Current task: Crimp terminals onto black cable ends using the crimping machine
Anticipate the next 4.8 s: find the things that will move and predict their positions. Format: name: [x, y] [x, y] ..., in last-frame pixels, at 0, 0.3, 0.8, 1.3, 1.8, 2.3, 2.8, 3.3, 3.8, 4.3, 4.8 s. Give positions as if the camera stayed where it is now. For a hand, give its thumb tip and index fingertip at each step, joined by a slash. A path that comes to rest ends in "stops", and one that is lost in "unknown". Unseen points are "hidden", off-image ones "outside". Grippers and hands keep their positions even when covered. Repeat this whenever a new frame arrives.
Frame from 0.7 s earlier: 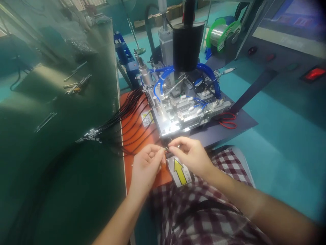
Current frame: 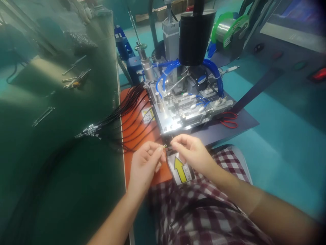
black cable with stripped wire ends: [130, 150] [130, 150] [130, 150] [130, 150] [130, 151] [132, 150] [132, 150] [133, 150] [138, 145] stops
left hand: [164, 146]/[164, 152] [166, 147]/[164, 154] [167, 148]/[165, 155] [166, 148]/[165, 155] [166, 148]/[165, 155] [171, 151]/[170, 155] [166, 148]/[165, 155] [168, 147]/[166, 154] [177, 141]/[174, 148] [176, 142]/[174, 148] [173, 142]/[171, 149]
right hand: [170, 144]/[172, 148] [167, 149]/[168, 151] [169, 150]/[170, 151] [173, 150]/[172, 150] [172, 150]/[171, 151] [172, 147]/[174, 153] [169, 150]/[170, 153] [172, 148]/[172, 150] [179, 141]/[179, 143] [179, 140]/[178, 146] [175, 144]/[175, 145]

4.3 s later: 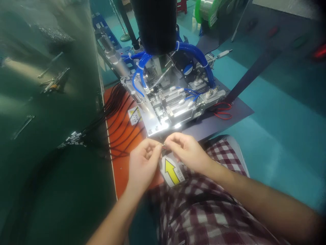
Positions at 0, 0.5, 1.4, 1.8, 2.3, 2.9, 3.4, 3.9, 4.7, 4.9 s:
left hand: [162, 146]/[161, 152] [160, 145]/[158, 154] [162, 148]/[163, 148] [157, 152]/[164, 148] [157, 152]/[165, 145] stops
right hand: [166, 143]/[166, 149] [162, 147]/[163, 148] [165, 144]/[166, 147] [168, 141]/[172, 145] stops

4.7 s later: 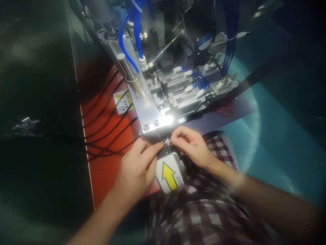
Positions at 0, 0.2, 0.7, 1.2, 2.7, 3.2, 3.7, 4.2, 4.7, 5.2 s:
right hand: [171, 139]/[176, 143] [172, 140]/[175, 144] [172, 139]/[175, 143] [172, 146]/[173, 150] [174, 142]/[175, 142] stops

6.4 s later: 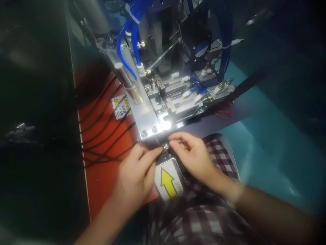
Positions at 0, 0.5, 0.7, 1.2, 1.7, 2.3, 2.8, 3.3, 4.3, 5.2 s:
black cable with stripped wire ends: [102, 160] [102, 161] [103, 161] [107, 158] [108, 159] [107, 160] [112, 159] [112, 156] [112, 157] [108, 159]
right hand: [170, 142]/[168, 141] [170, 142]/[171, 148] [168, 142]/[172, 148] [172, 138]/[173, 149] [169, 142]/[172, 149] [169, 142]/[172, 150] [171, 145]/[173, 150] [170, 145]/[173, 149] stops

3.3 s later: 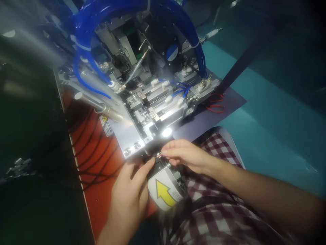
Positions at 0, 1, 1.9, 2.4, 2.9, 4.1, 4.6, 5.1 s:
black cable with stripped wire ends: [101, 180] [100, 181] [97, 183] [96, 182] [94, 183] [91, 187] [87, 196] [88, 192]
left hand: [143, 173]/[153, 161] [142, 173]/[153, 162] [142, 174]/[155, 161] [143, 173]/[155, 159] [142, 174]/[155, 160] [133, 177]/[141, 169] [125, 185]/[139, 176] [125, 185]/[138, 175]

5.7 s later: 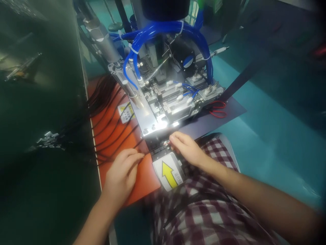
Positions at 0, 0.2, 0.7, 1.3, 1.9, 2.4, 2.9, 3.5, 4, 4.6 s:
black cable with stripped wire ends: [110, 161] [112, 159] [110, 160] [109, 161] [109, 161] [109, 160] [109, 161] [113, 157] [114, 157] [103, 161]
left hand: [135, 160]/[144, 158] [136, 160]/[144, 157] [136, 160]/[144, 158] [135, 162]/[143, 157] [136, 159]/[141, 156] [132, 160]/[140, 157] [129, 163]/[139, 157] [130, 162]/[139, 157] [129, 162]/[139, 157] [130, 157]/[140, 155]
right hand: [170, 136]/[175, 148] [167, 139]/[173, 146] [167, 138]/[173, 147] [168, 139]/[173, 146] [171, 138]/[174, 145] [168, 139]/[171, 146] [167, 140]/[171, 146] [170, 142]/[172, 146] [170, 142]/[172, 145] [195, 153]/[195, 155]

